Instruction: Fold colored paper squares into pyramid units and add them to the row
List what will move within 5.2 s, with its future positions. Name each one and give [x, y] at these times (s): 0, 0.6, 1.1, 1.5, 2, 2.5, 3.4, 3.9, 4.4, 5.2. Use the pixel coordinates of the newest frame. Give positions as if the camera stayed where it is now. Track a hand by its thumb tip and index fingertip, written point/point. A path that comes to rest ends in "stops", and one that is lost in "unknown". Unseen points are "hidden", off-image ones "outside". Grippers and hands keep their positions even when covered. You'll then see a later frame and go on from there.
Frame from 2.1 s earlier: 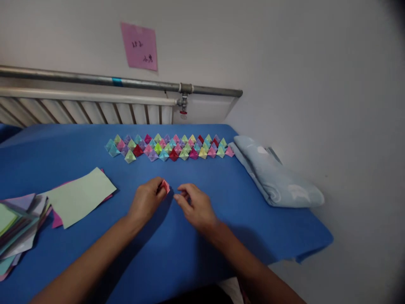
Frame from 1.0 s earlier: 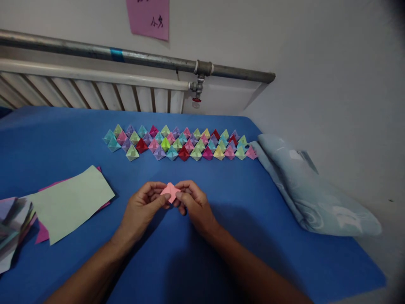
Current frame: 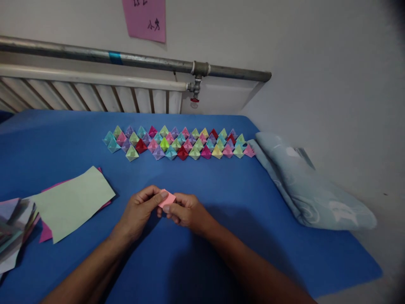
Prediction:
left hand: [170, 191]/[165, 203] [167, 190]/[159, 200] [167, 190]/[161, 201] [160, 209]/[166, 209] [165, 212]/[168, 207] [165, 210]/[166, 206] [165, 204]/[162, 209] [164, 200]/[162, 208] [164, 200]/[160, 205] [166, 206]/[155, 201]
right hand: [164, 206]/[168, 213] [171, 198]/[172, 203] [170, 207]/[161, 209] [173, 209]/[168, 211] [174, 213]/[168, 208] [172, 211]/[170, 210] [175, 204]/[173, 207] [176, 201]/[175, 206] [175, 201]/[177, 206] [174, 201]/[175, 203]

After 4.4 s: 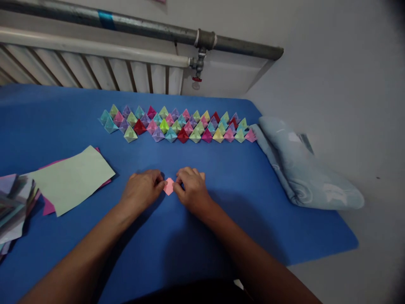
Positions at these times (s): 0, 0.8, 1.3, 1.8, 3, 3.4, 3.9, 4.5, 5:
pink folded origami paper: [168, 186] [167, 187] [169, 188] [168, 187] [172, 185] [176, 181] [175, 183] [167, 185] [168, 190]
left hand: [164, 181]/[161, 185] [167, 186]/[155, 181] [165, 184]/[164, 185] [165, 180]/[170, 181] [179, 194]/[167, 184] [180, 190]/[170, 188] [179, 187]/[172, 185] [166, 187]/[162, 188] [163, 197]/[165, 194]
right hand: [175, 181]/[178, 186] [174, 182]/[175, 184] [178, 182]/[177, 184] [182, 176]/[183, 173] [171, 184]/[168, 188] [172, 184]/[174, 186] [176, 186]/[181, 192] [170, 185]/[170, 189] [175, 196]/[169, 189]

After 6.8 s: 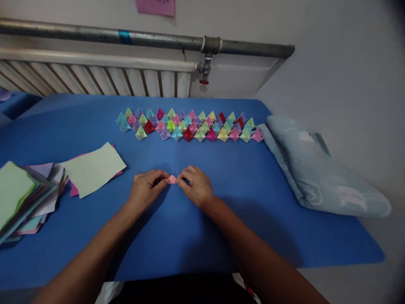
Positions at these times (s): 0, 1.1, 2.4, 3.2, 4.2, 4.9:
left hand: [168, 179]/[170, 181] [167, 178]/[164, 184] [167, 177]/[164, 183] [167, 179]/[161, 182] [166, 183]/[154, 185] [167, 182]/[154, 184]
right hand: [177, 177]/[178, 183] [175, 177]/[179, 183] [180, 177]/[180, 181] [174, 179]/[171, 178] [175, 181]/[173, 178] [180, 182]/[177, 180]

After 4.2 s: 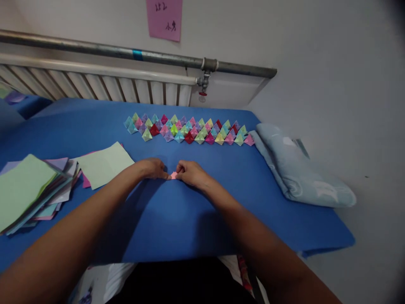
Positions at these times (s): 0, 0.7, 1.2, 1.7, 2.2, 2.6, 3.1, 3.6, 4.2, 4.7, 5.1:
pink folded origami paper: [173, 176] [175, 176] [176, 176] [175, 173] [176, 174] [176, 175] [176, 177] [176, 170] [177, 164] [177, 162] [172, 162]
left hand: [171, 179]/[160, 180] [172, 178]/[159, 180] [172, 179]/[159, 179] [170, 169]/[160, 173] [171, 169]/[171, 173] [178, 172]/[175, 175] [177, 172]/[175, 177] [172, 162]/[172, 167] [178, 165]/[174, 164] [176, 160]/[173, 160] [171, 162]/[171, 159]
right hand: [178, 177]/[177, 175] [183, 178]/[181, 176] [184, 176]/[184, 178] [184, 175]/[184, 177] [185, 173]/[182, 173] [179, 173]/[176, 174] [181, 174]/[178, 176] [184, 169]/[182, 172] stops

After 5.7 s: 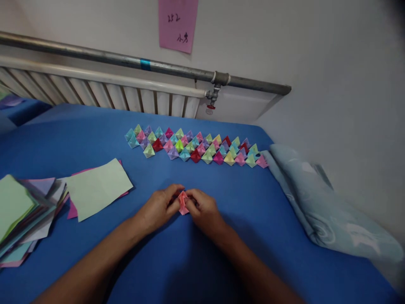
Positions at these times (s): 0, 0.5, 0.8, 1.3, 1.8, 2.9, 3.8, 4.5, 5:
pink folded origami paper: [184, 203] [182, 206] [182, 207] [182, 207] [178, 191] [179, 199] [180, 204] [183, 204] [181, 198]
left hand: [182, 199]/[187, 192] [182, 197]/[183, 200] [183, 198]/[183, 201] [182, 197]/[181, 199] [176, 186]/[176, 185] [180, 190]/[180, 194] [178, 193]/[180, 198] [184, 194]/[181, 204] [181, 191]/[181, 194]
right hand: [186, 198]/[181, 200] [186, 197]/[182, 204] [186, 197]/[183, 205] [185, 196]/[182, 203] [182, 200]/[182, 192] [183, 199]/[182, 191] [185, 198]/[178, 199] [188, 194]/[188, 205] [187, 196]/[185, 198]

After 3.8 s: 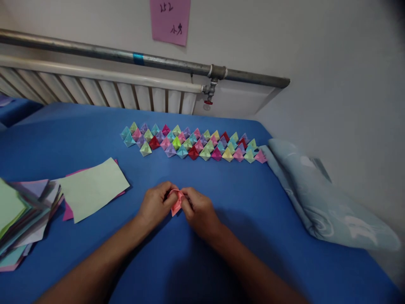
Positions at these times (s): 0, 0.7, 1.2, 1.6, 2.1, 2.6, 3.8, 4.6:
left hand: [175, 191]/[178, 196] [181, 192]/[179, 202] [178, 189]/[179, 192] [179, 193]/[180, 186] [172, 188]/[171, 192] [167, 189]/[169, 186] [173, 200]/[170, 207] [172, 200]/[169, 207]
right hand: [183, 196]/[176, 197] [185, 192]/[186, 202] [185, 194]/[183, 195] [186, 195]/[183, 196] [189, 189]/[187, 189] [180, 206]/[173, 201] [181, 200]/[178, 194] [181, 201]/[181, 206]

